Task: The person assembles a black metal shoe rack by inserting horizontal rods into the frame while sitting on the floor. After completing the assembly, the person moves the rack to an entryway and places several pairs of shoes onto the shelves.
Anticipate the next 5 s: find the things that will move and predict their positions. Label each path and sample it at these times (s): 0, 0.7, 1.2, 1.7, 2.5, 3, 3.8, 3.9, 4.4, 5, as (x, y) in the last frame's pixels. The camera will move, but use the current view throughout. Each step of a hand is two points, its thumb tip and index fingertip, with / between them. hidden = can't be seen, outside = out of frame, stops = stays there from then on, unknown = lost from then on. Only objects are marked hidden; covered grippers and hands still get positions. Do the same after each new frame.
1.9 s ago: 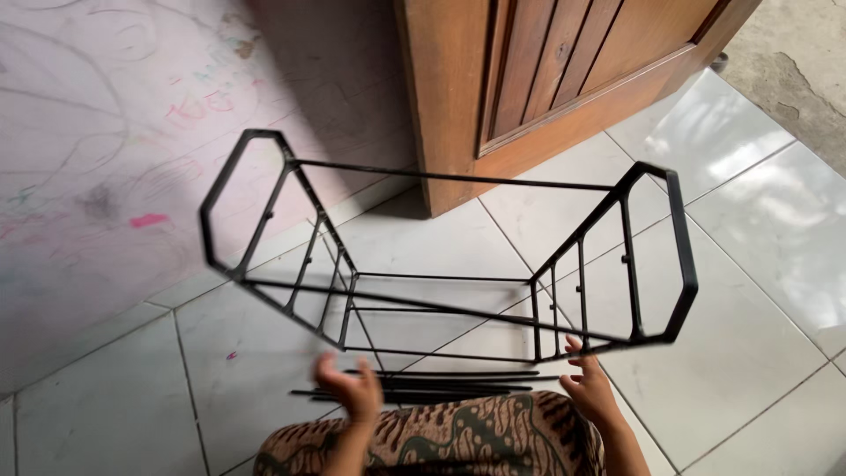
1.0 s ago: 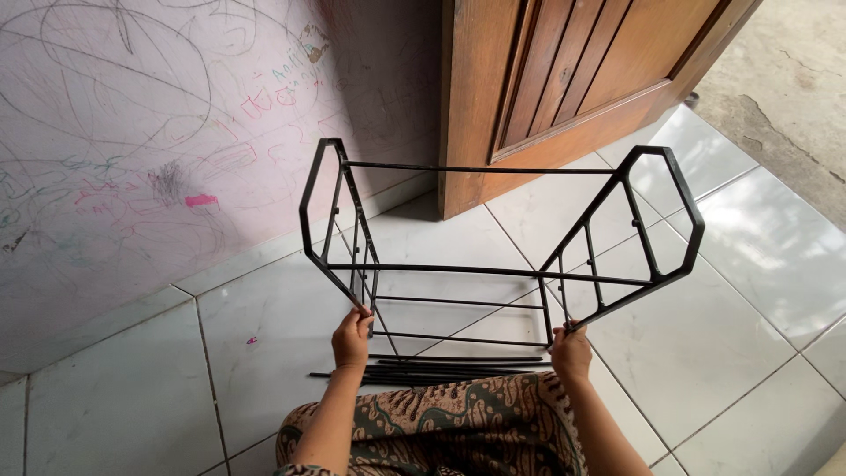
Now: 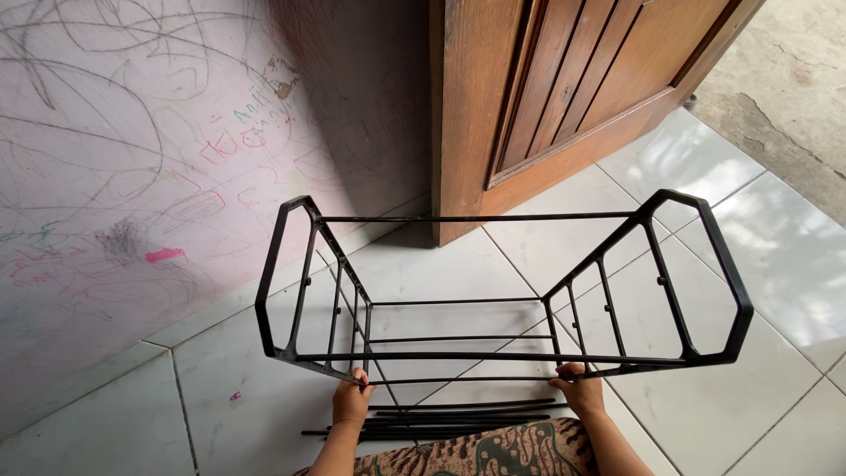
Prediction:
black metal shoe rack frame: (476, 311) (470, 298) (487, 282) (488, 284) (499, 282) (496, 302) (498, 296) (496, 298) (490, 303) (496, 312)
thin black rod: hidden hidden hidden hidden (487, 393) (486, 387) (523, 322) (516, 320) (501, 319) (497, 312)
left hand: (374, 383)/(363, 380) (300, 340)/(301, 318) (315, 181)/(326, 167) (315, 176)/(330, 164) (367, 349)/(343, 311) (353, 355)/(356, 343) (329, 320)/(337, 313) (345, 315)/(350, 314) (341, 314)/(347, 306) (347, 320)/(355, 329)
right hand: (546, 378)/(554, 366) (658, 353)/(651, 331) (767, 288)/(686, 313) (778, 300)/(700, 331) (468, 397)/(465, 394) (456, 384)/(458, 377) (447, 319)/(429, 305) (442, 321)/(426, 309) (430, 322)/(421, 310) (428, 321)/(424, 316)

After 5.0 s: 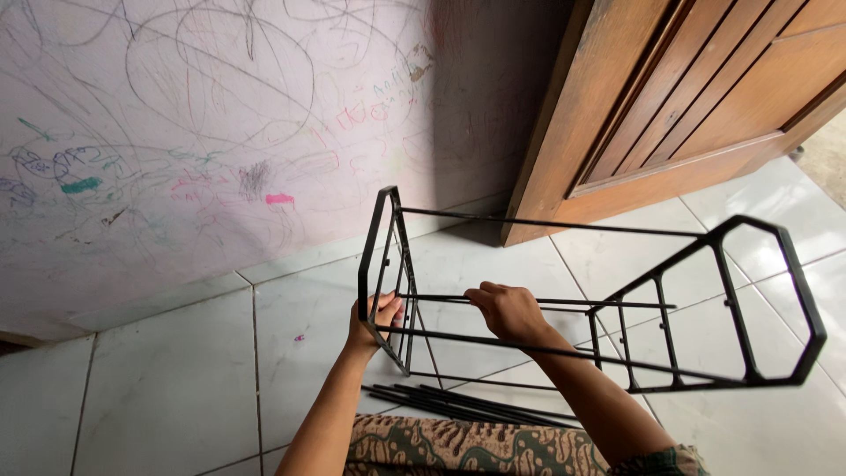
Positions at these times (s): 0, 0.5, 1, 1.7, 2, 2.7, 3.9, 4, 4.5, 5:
black metal shoe rack frame: (535, 301) (529, 294) (526, 292) (514, 294) (513, 298) (495, 302) (541, 284) (541, 284) (541, 284) (546, 291)
thin black rod: (537, 301) (526, 305) (512, 302) (506, 306) (523, 303) (519, 305) (546, 291) stops
thin black rod: hidden hidden hidden hidden hidden hidden (522, 388) (517, 387) (551, 370) (540, 368)
left hand: (399, 294)/(404, 304) (397, 292)/(401, 296) (374, 348)/(381, 351) (589, 324)/(598, 323) (615, 319)/(619, 314) (609, 321)/(607, 322) (490, 429)/(478, 417) (486, 428)/(478, 408) (416, 344)/(409, 332) (415, 342)/(412, 336)
right hand: (475, 301)/(470, 297) (467, 309)/(466, 294) (636, 416)/(621, 413) (633, 333)/(630, 319) (639, 332)/(634, 316) (628, 328)/(628, 317) (508, 387)/(506, 385) (507, 388)/(504, 383) (491, 369)/(489, 355) (482, 363)/(480, 351)

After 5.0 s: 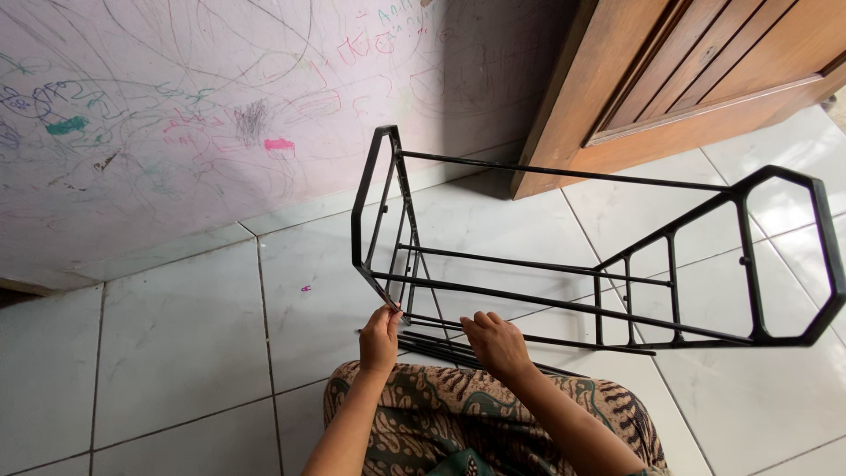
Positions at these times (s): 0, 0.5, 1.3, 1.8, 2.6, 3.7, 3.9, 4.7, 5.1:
black metal shoe rack frame: (535, 258) (540, 261) (538, 255) (502, 250) (491, 247) (479, 270) (484, 261) (511, 266) (511, 266)
thin black rod: (526, 336) (525, 336) (517, 329) (490, 324) (497, 312) (497, 327) (504, 321) (488, 331) (488, 331)
left hand: (397, 311)/(395, 305) (397, 311)/(395, 305) (398, 316)/(394, 314) (421, 332)/(410, 333) (582, 324)/(586, 323) (589, 340)/(585, 347) (588, 340)/(587, 348) (474, 394)/(463, 406) (475, 395)/(451, 407)
right hand: (467, 332)/(465, 320) (467, 331)/(468, 320) (458, 323)/(468, 332) (618, 352)/(619, 344) (604, 328)/(600, 322) (600, 346)/(598, 345) (602, 345)/(601, 343) (484, 367)/(481, 361) (486, 369)/(480, 361)

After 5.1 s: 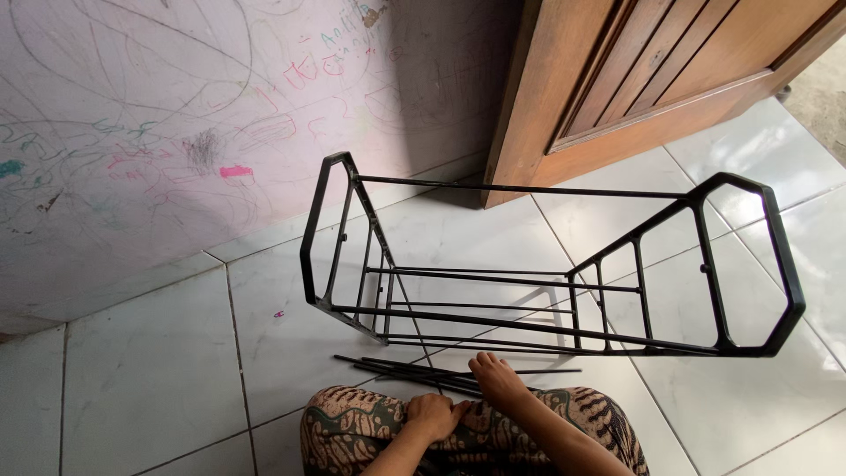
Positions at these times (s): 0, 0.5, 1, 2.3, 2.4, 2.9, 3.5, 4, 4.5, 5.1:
black metal shoe rack frame: (509, 278) (509, 278) (511, 291) (506, 320) (508, 325) (488, 303) (472, 294) (468, 294) stops
thin black rod: (482, 373) (532, 313) (508, 301) (492, 275) (489, 278) (457, 284) (463, 273) (467, 266) stops
left hand: (469, 404)/(445, 415) (344, 333)/(350, 327) (376, 295)/(381, 290) (370, 272)/(373, 240) (372, 275)/(373, 242) (329, 355)/(332, 353) (532, 287)/(544, 270) (541, 271)/(557, 267) stops
right hand: (482, 378)/(476, 370) (495, 313)/(485, 296) (479, 297)/(473, 286) (462, 271)/(468, 277) (457, 270)/(468, 280) (522, 397)/(522, 386) (573, 289)/(581, 266) (580, 281)/(578, 263) stops

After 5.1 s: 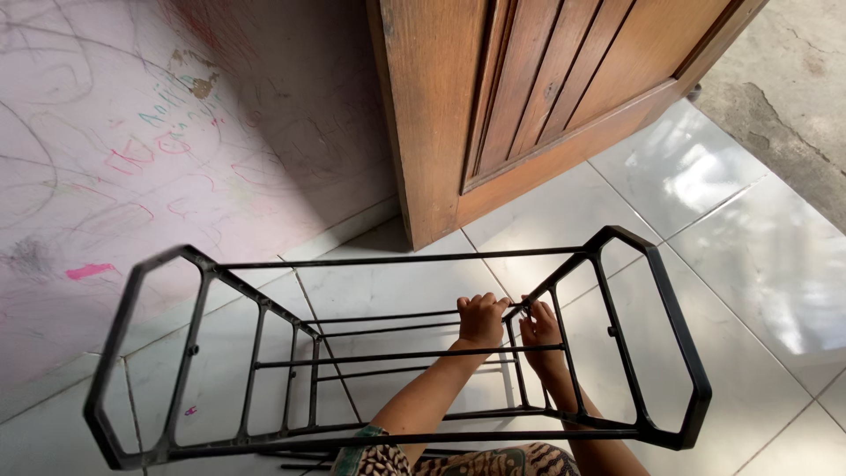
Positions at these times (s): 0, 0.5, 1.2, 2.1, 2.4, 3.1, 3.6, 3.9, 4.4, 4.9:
black metal shoe rack frame: (407, 350) (421, 336) (421, 336) (421, 336) (410, 327) (419, 337) (424, 355) (397, 368) (349, 368) (343, 369)
thin black rod: (412, 315) (350, 337) stops
thin black rod: hidden hidden outside outside (325, 418) (329, 395) (341, 402) (309, 425) (321, 414) (347, 402)
left hand: (493, 311)/(508, 303) (456, 433)/(439, 392) outside (224, 409)/(236, 395) (265, 367)/(275, 366) (268, 358)/(275, 347) (273, 371)/(278, 364) (222, 406)/(232, 396) (403, 410)/(410, 401) (466, 402)/(474, 397)
right hand: (525, 322)/(523, 299) (510, 458)/(504, 439) (392, 470)/(388, 462) (358, 469)/(353, 439) (316, 397)/(302, 387) (310, 384)/(310, 374) (311, 386)/(329, 393) (326, 434)/(327, 409) (494, 421)/(499, 407) (485, 405)/(490, 389)

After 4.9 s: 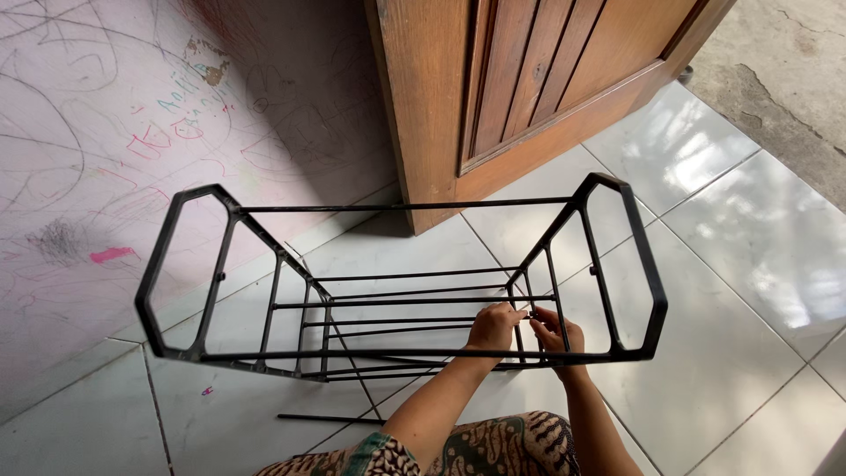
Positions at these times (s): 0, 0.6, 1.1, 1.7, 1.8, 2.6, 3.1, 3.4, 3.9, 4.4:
black metal shoe rack frame: (410, 291) (405, 306) (389, 301) (389, 301) (389, 301) (389, 301) (389, 301) (372, 309) (375, 300) (380, 347)
thin black rod: (416, 320) (414, 323) (408, 332) (363, 354) stops
thin black rod: (423, 361) (423, 361) (423, 361) (420, 358) (419, 351) (465, 400) (445, 397) (434, 416) (452, 395) (396, 342)
left hand: (518, 317)/(524, 313) (513, 314)/(521, 308) (510, 328)/(515, 309) (401, 409)/(404, 410) (401, 410)/(403, 414) (390, 420)/(393, 413) (399, 365)/(386, 344) (392, 369)/(393, 365) (386, 386)/(380, 350) (227, 373)/(228, 361)
right hand: (533, 321)/(535, 309) (530, 322)/(533, 309) (560, 338)/(552, 336) (447, 389)/(450, 364) (448, 390)/(452, 360) (480, 403)/(475, 385) (477, 397)/(467, 376) (474, 412)/(463, 390) (434, 386)/(431, 358) (368, 336)/(347, 318)

